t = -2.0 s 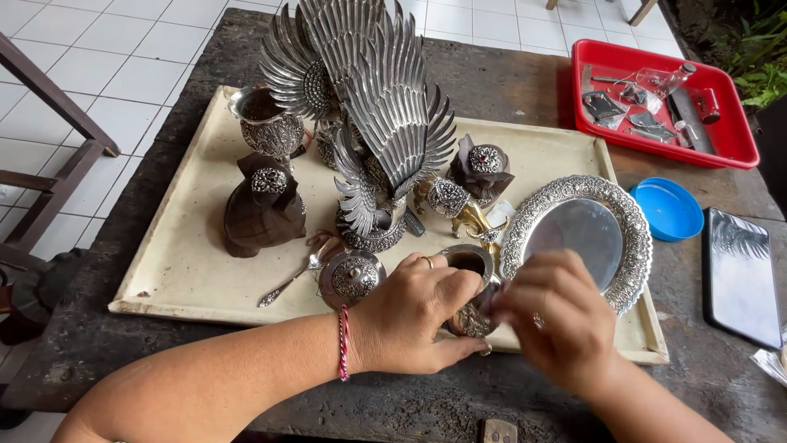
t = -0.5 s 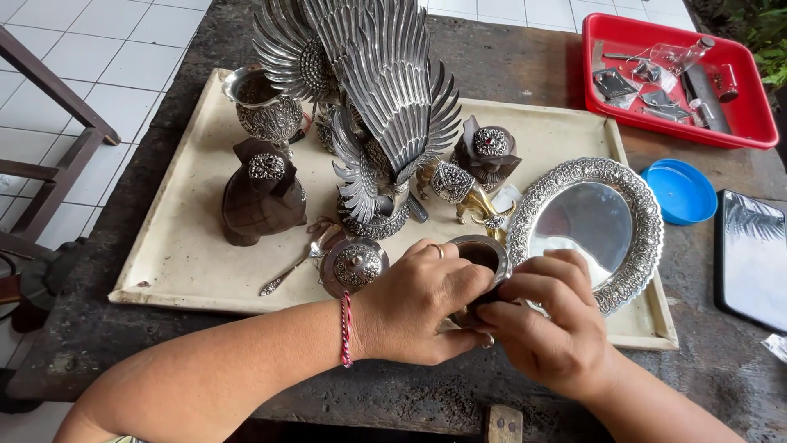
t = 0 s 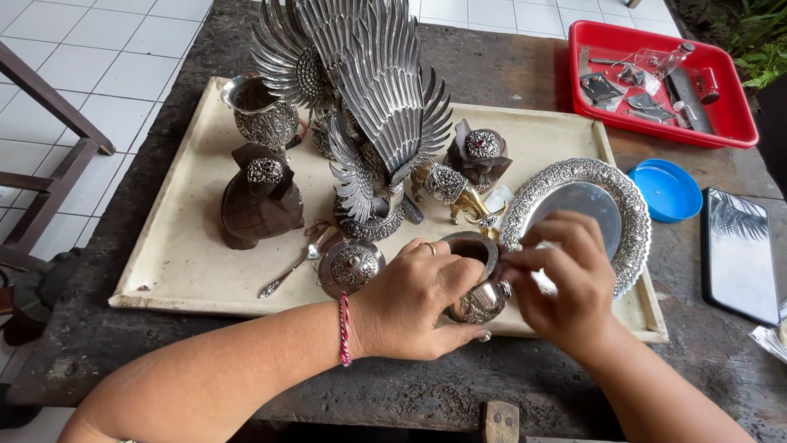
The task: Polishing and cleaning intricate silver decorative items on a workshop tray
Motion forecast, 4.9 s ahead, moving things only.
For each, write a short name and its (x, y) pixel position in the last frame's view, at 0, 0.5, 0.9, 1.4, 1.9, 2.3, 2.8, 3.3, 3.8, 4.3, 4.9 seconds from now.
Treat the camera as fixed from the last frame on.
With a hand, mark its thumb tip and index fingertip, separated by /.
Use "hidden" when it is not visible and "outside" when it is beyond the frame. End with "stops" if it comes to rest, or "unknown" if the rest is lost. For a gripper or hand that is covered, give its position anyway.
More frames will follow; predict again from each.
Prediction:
small ornate silver pot: (475, 281) (469, 279) (464, 271) stops
small dark purple polishing cloth: (502, 271) (485, 282) (482, 293) (481, 289) (484, 273) (486, 272) (487, 270) (489, 268) (491, 265) (493, 263) (484, 278)
left hand: (485, 333)/(471, 290) (487, 331)/(465, 285) (485, 328)/(464, 268) (479, 319)/(454, 265) (468, 313)/(447, 255) (478, 309)/(450, 257) (474, 312)/(449, 261) (475, 315)/(463, 257) (480, 308)/(463, 253) (475, 316)/(458, 257) (478, 319)/(456, 259)
right hand: (503, 275)/(507, 265) (493, 299)/(492, 286) (494, 299)/(489, 288) (495, 289)/(490, 277) (484, 280)/(490, 272) (477, 293)/(479, 279) (480, 280)/(480, 278) (489, 268)/(495, 264) (479, 298)/(473, 287) (495, 268)/(497, 262) (478, 300)/(478, 286)

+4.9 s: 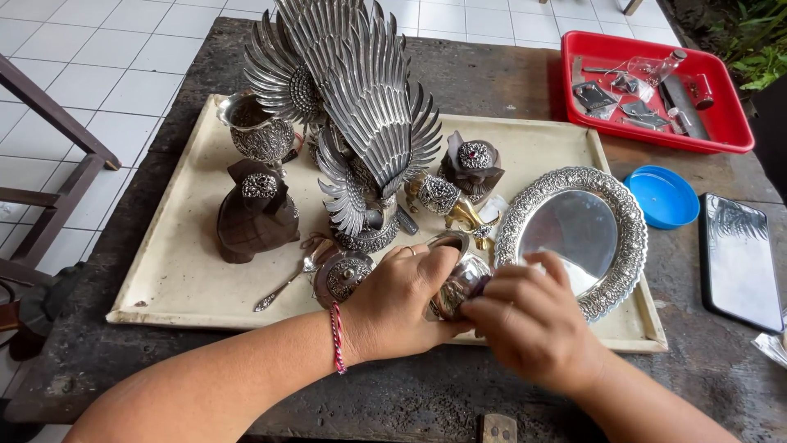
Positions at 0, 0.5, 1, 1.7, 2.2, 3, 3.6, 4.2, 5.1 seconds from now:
small dark purple polishing cloth: (477, 289) (487, 277) hidden hidden hidden (492, 262) (473, 290) (479, 284) (459, 300)
left hand: (474, 331)/(451, 270) (475, 324)/(453, 269) (476, 322)/(445, 271) (470, 322)/(459, 274) (470, 314)/(447, 259) (472, 316)/(460, 262) (460, 298)/(436, 300) (459, 300)/(433, 298) (461, 308)/(441, 301)
right hand: (472, 312)/(471, 297) (487, 284)/(487, 275) (467, 318)/(462, 304) (465, 315)/(463, 302) (464, 296)/(467, 292) (508, 263)/(495, 254) (483, 313)/(465, 300) (492, 286)/(481, 280) (471, 300)/(460, 309)

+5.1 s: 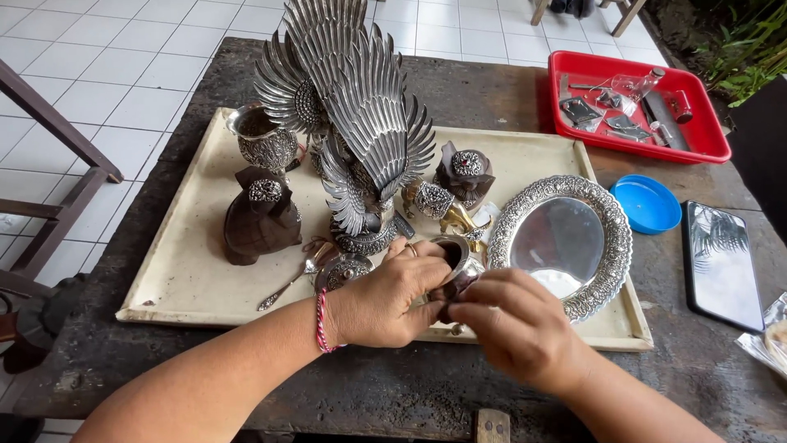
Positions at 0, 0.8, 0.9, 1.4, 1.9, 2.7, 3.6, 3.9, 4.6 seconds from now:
small ornate silver pot: (455, 271) (456, 273) (458, 282) (441, 264) (446, 270) (440, 265) (457, 268) (457, 270) (455, 275)
small dark purple polishing cloth: (453, 297) (459, 291) (480, 270) (458, 276) (467, 268) (460, 282) (442, 296) (451, 290) (475, 268)
left hand: (455, 308)/(436, 301) (453, 312)/(431, 303) (450, 315)/(427, 302) (448, 315)/(436, 244) (438, 313)/(440, 263) (433, 306)/(429, 255) (445, 322)/(445, 274) (445, 327)/(446, 276) (444, 329)/(440, 275)
right hand: (463, 296)/(453, 305) (470, 294)/(468, 286) (483, 272)/(483, 267) (468, 288)/(462, 283) (477, 277)/(471, 272) (465, 282)/(461, 287) (460, 300)/(451, 299) (461, 284)/(452, 289) (476, 267)/(478, 269)

